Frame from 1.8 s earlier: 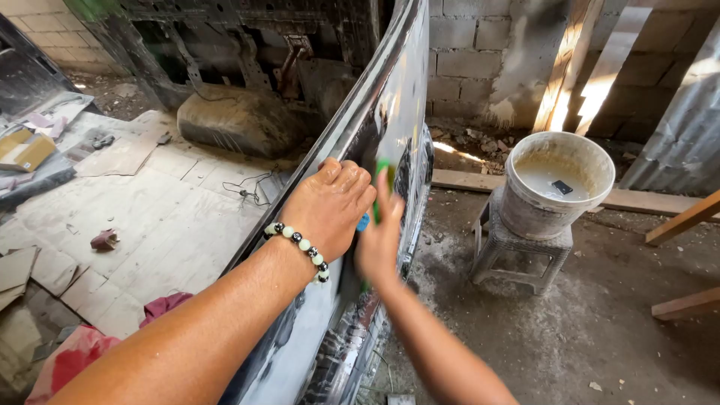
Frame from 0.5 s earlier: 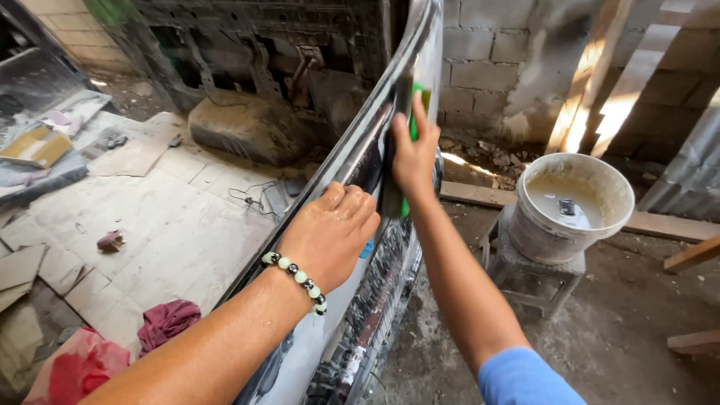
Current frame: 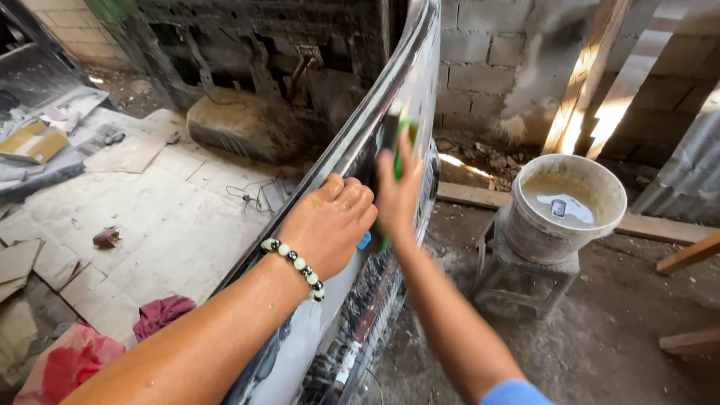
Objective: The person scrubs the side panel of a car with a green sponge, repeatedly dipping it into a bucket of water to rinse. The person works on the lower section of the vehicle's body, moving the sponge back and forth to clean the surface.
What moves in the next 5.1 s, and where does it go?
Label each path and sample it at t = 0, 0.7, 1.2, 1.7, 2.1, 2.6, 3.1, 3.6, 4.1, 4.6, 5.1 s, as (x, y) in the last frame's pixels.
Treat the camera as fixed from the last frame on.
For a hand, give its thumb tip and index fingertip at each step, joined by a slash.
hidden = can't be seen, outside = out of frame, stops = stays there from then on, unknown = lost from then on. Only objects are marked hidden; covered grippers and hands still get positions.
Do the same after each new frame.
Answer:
green sanding block with dark sandpaper: (394, 182) (389, 193) (364, 251) (370, 263) (366, 236) (381, 178) (361, 200) (369, 168) (349, 190) (352, 169) (366, 151)
small blue cloth: (363, 241) (360, 238) (358, 240) (352, 244) (348, 248) (341, 251) (343, 253) hidden hidden hidden hidden
left hand: (351, 228)/(353, 212) (350, 224)/(352, 205) (351, 225)/(357, 205) (393, 143)/(392, 130) (336, 230)/(345, 214) (331, 237)/(340, 219) (333, 233)/(327, 229) (335, 237)/(330, 234) (331, 262)/(327, 241) (328, 268)/(328, 244) (334, 268)/(332, 253)
right hand: (381, 158)/(403, 130) (388, 167)/(409, 147) (361, 226)/(382, 193) (365, 241)/(388, 215) (370, 202)/(392, 174) (368, 153)/(391, 123) (346, 191)/(362, 153) (352, 153)/(373, 115) (328, 191)/(341, 149) (331, 173)/(345, 130) (346, 140)/(363, 101)

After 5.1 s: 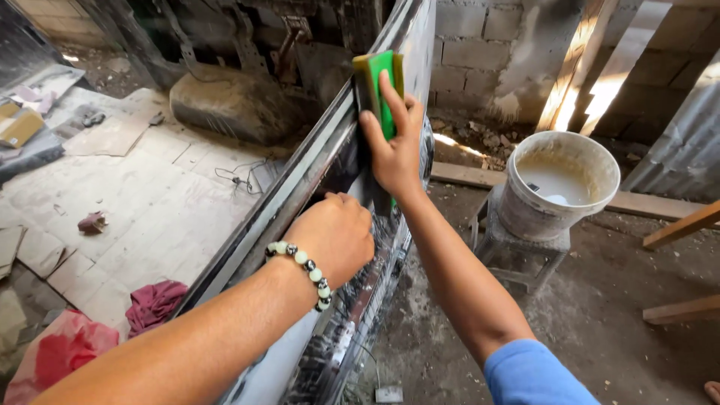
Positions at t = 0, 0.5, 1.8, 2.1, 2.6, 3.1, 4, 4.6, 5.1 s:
green sanding block with dark sandpaper: (385, 129) (365, 154) (381, 146) (391, 137) (390, 143) (394, 133) (398, 116) (394, 123) (393, 115)
small blue cloth: hidden hidden (354, 246) (355, 248) (357, 247) (355, 248) (376, 212) hidden hidden
left hand: (355, 248)/(351, 233) (351, 248)/(346, 237) (346, 239)/(351, 215) (345, 237)/(351, 214) (345, 236)/(349, 212) (345, 236)/(351, 211) (364, 204)/(365, 180) (362, 214)/(358, 201) (366, 211)/(362, 200)
right hand: (365, 118)/(384, 76) (344, 157)/(361, 113) (368, 127)/(391, 90) (381, 112)/(403, 81) (378, 122)/(399, 89) (383, 106)/(406, 78) (388, 91)/(408, 65) (383, 103)/(403, 67) (378, 93)/(402, 58)

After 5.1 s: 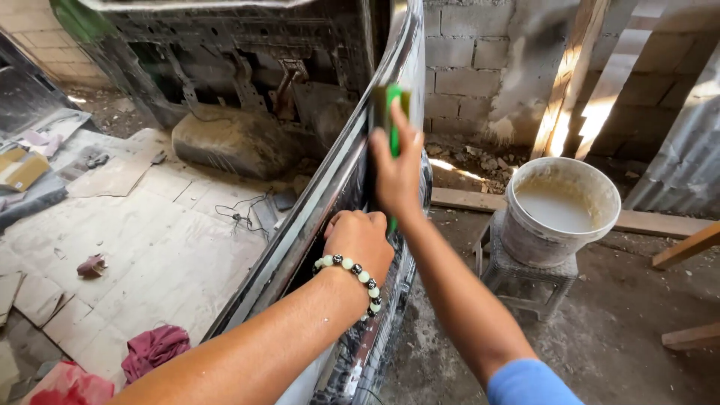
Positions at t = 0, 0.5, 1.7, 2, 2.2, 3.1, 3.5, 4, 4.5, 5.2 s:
green sanding block with dark sandpaper: (391, 156) (397, 149) (426, 128) (437, 129) (428, 148) (408, 167) (412, 142) (425, 141) (440, 119) (437, 138)
left hand: (369, 258)/(364, 245) (373, 263)/(368, 249) (378, 219)/(372, 208) (385, 211)/(382, 198) (384, 211)/(380, 202) (388, 216)/(379, 206) (383, 221)/(373, 210) (383, 220)/(374, 209) (386, 222)/(379, 212) (388, 204)/(383, 190)
right hand: (376, 135)/(398, 101) (384, 129)/(405, 97) (388, 123)/(392, 86) (392, 130)/(392, 91) (387, 159)/(380, 115) (379, 168)/(384, 123) (388, 120)/(402, 83) (392, 124)/(399, 88) (402, 106)/(405, 72) (389, 142)/(385, 98)

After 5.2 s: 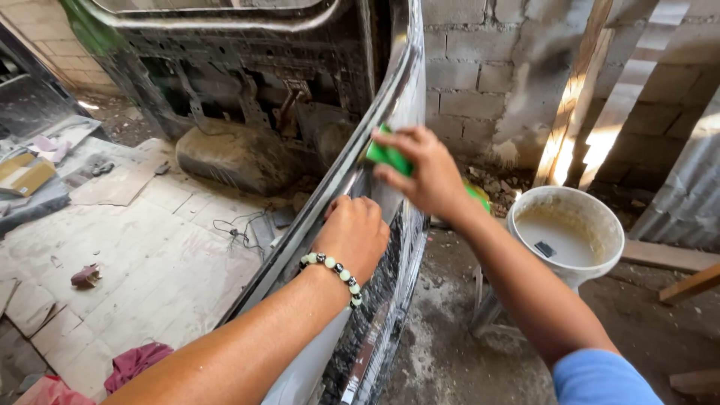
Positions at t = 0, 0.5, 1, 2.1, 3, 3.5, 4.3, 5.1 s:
green sanding block with dark sandpaper: (424, 174) (414, 168) (386, 198) (392, 211) (406, 288) (356, 323) (363, 271) (347, 296)
small blue cloth: hidden hidden hidden hidden (406, 139) (322, 315) (330, 315) (332, 308)
left hand: (372, 238)/(368, 222) (373, 238)/(371, 222) (371, 251)/(365, 239) (367, 231)/(366, 221) (396, 129)/(401, 111) (311, 305)/(318, 276) (318, 301)/(326, 271) (321, 290)/(326, 253)
right hand: (376, 175)/(374, 132) (388, 147)/(401, 112) (366, 181)/(384, 149) (382, 176)/(401, 150) (407, 246)/(417, 225) (359, 281)/(375, 249) (366, 219)/(386, 194) (343, 255)/(368, 224)

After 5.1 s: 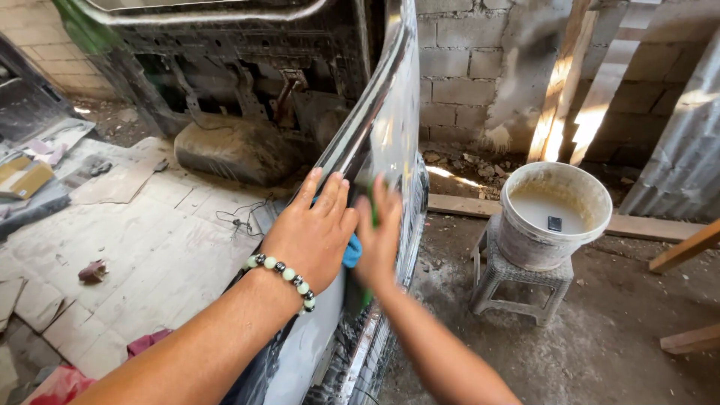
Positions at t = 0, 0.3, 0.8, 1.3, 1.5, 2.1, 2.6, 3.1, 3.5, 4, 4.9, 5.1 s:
green sanding block with dark sandpaper: (362, 247) (377, 217) (356, 278) (363, 256) (372, 235) (366, 251) (378, 208) (360, 255) (360, 255) (355, 274) (376, 218) (358, 269)
right hand: (356, 209)/(377, 180) (376, 173)/(394, 152) (352, 228)/(369, 198) (354, 222)/(372, 194) (369, 194)/(385, 169) (361, 215)/(376, 188) (376, 172)/(391, 152) (354, 215)/(369, 185) (354, 213)/(371, 185) (350, 244)/(358, 213) (375, 177)/(390, 154) (356, 236)/(364, 201)

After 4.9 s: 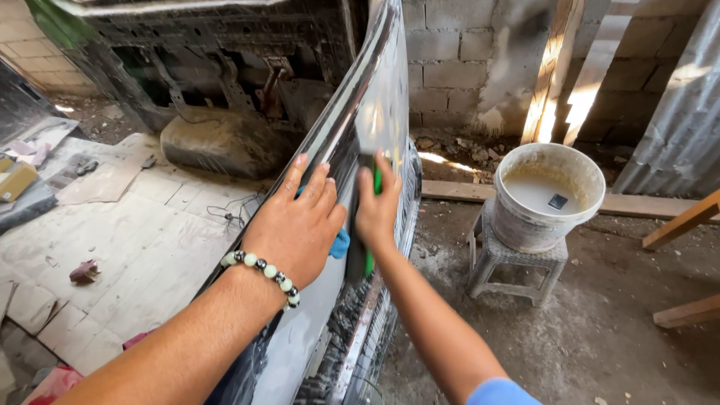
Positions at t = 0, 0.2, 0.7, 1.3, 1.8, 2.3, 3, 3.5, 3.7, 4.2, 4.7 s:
green sanding block with dark sandpaper: (366, 216) (348, 269) (349, 257) (362, 227) (342, 283) (356, 257) (350, 281) (358, 273) (370, 249) (349, 297) (363, 239)
left hand: (326, 229)/(327, 205) (324, 231)/(325, 205) (327, 228)/(327, 199) (323, 228)/(325, 200) (325, 231)/(327, 201) (323, 235)/(323, 220) (324, 234)/(326, 215) stops
right hand: (363, 174)/(379, 150) (346, 235)/(353, 199) (334, 226)/(353, 195) (361, 182)/(378, 159) (329, 253)/(345, 222) (351, 221)/(366, 196) (347, 245)/(364, 218) (355, 237)/(368, 211) (371, 204)/(383, 185) (348, 255)/(363, 223) (363, 200)/(377, 179)

